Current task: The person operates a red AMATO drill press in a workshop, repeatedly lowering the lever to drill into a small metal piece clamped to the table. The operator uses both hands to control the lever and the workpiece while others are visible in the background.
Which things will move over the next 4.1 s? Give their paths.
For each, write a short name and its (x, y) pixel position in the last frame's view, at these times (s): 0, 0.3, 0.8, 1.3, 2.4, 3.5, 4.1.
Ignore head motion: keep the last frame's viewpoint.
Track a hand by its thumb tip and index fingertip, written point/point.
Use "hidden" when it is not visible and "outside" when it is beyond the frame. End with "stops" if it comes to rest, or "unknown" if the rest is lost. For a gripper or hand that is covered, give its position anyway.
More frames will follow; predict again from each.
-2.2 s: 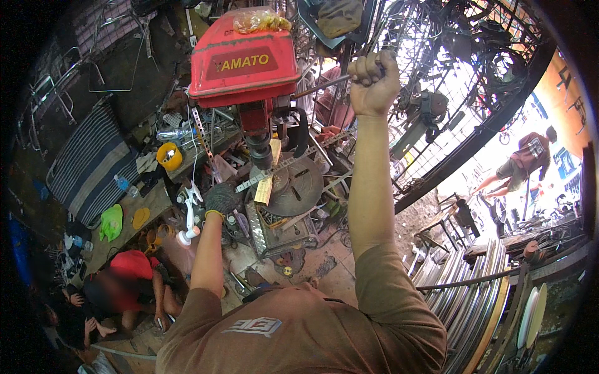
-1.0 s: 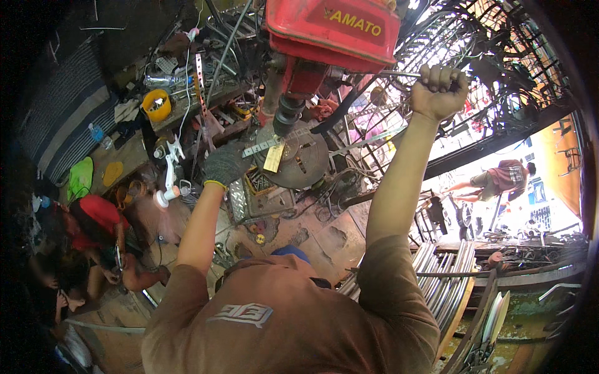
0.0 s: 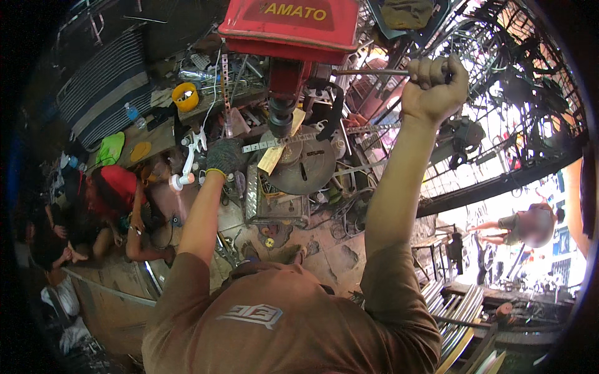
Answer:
drill press feed lever: (382, 72) (370, 40) (378, 71) (381, 72) (381, 74) (378, 76) (379, 71)
perforated metal strip: (292, 139) (276, 140) (301, 136) stops
left hand: (250, 153)/(241, 148) (253, 164)/(243, 160) (249, 154)/(242, 145) stops
right hand: (452, 54)/(444, 70) outside/(411, 5) (446, 59)/(442, 72) (454, 64)/(447, 81) (457, 68)/(449, 90) (455, 74)/(443, 87) (449, 49)/(443, 68)

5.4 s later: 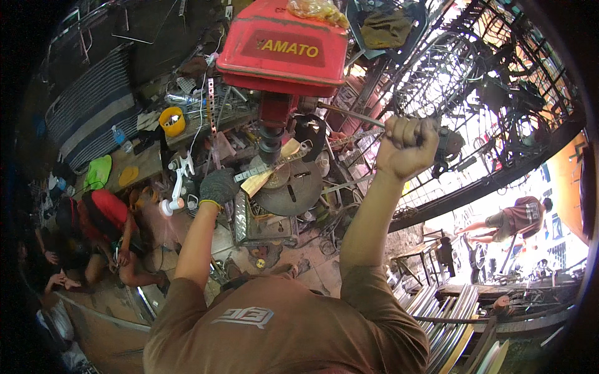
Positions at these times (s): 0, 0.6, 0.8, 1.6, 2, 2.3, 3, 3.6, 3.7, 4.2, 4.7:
drill press feed lever: (359, 116) (351, 63) (352, 64) (328, 67) (340, 69) (350, 71) (355, 73) (358, 73) stops
perforated metal strip: (283, 161) (281, 160) (285, 159) (266, 160) (271, 158) (275, 156) (278, 163) (271, 166) stops
left hand: (235, 182)/(231, 177) (262, 187)/(243, 180) (261, 180)/(247, 175) (240, 183)/(228, 175) (239, 181)/(225, 180) (249, 180)/(234, 177) (262, 183)/(244, 179) (261, 179)/(245, 177) stops
right hand: (435, 112)/(423, 133) (376, 24)/(375, 29) (375, 27)/(374, 33) (372, 36)/(385, 39) (387, 34)/(399, 39) (382, 34)/(384, 34) (383, 35)/(386, 35) (386, 39)/(387, 38) stops

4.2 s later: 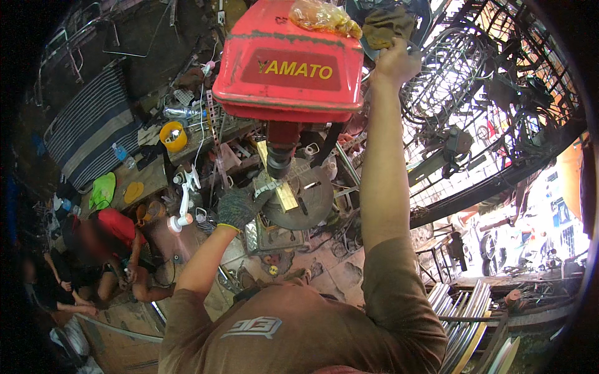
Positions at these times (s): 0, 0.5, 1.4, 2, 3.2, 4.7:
drill press feed lever: (367, 77) (369, 78) (367, 84) (370, 89) (365, 91) (360, 99)
perforated metal strip: (279, 181) (279, 181) (267, 173) (266, 169) (264, 169) (268, 166)
left hand: (270, 196)/(254, 187) (271, 194)/(255, 191) (252, 191)/(247, 183) (253, 186)/(236, 182) (248, 184)/(236, 179) (245, 181)/(232, 175)
right hand: (395, 40)/(396, 41) (397, 41)/(396, 43) (418, 39)/(404, 60) (407, 38)/(403, 60) (402, 36)/(389, 50) (392, 42)/(384, 52)

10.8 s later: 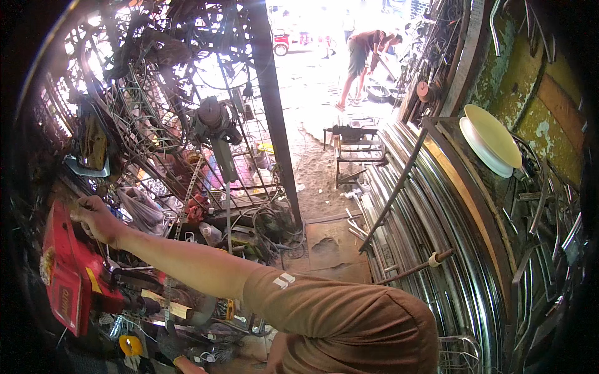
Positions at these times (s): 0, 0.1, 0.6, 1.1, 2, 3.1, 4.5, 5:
right hand: (75, 213)/(78, 214) (75, 213)/(77, 210) (75, 213)/(77, 203) (75, 207)/(77, 214) (74, 211)/(77, 201) (77, 205)/(81, 205) (77, 209)/(79, 209) (76, 210)/(78, 212)

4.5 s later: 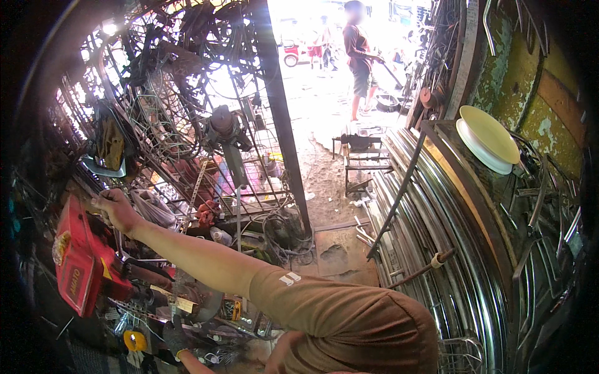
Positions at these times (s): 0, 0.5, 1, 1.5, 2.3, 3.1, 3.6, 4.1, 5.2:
left hand: (178, 318)/(172, 322) (179, 320)/(170, 323) (178, 319)/(169, 321) (182, 320)/(171, 321) (185, 334)/(173, 317) (178, 318)/(169, 322) (179, 320)/(172, 325) (181, 317)/(177, 321) (179, 315)/(175, 320)
right hand: (94, 201)/(96, 202) (93, 202)/(95, 204) (94, 202)/(96, 203) (95, 203)/(97, 207) (93, 206)/(97, 206) (93, 208)/(98, 210) (93, 208)/(97, 212) (106, 194)/(116, 206) (105, 195)/(119, 205)

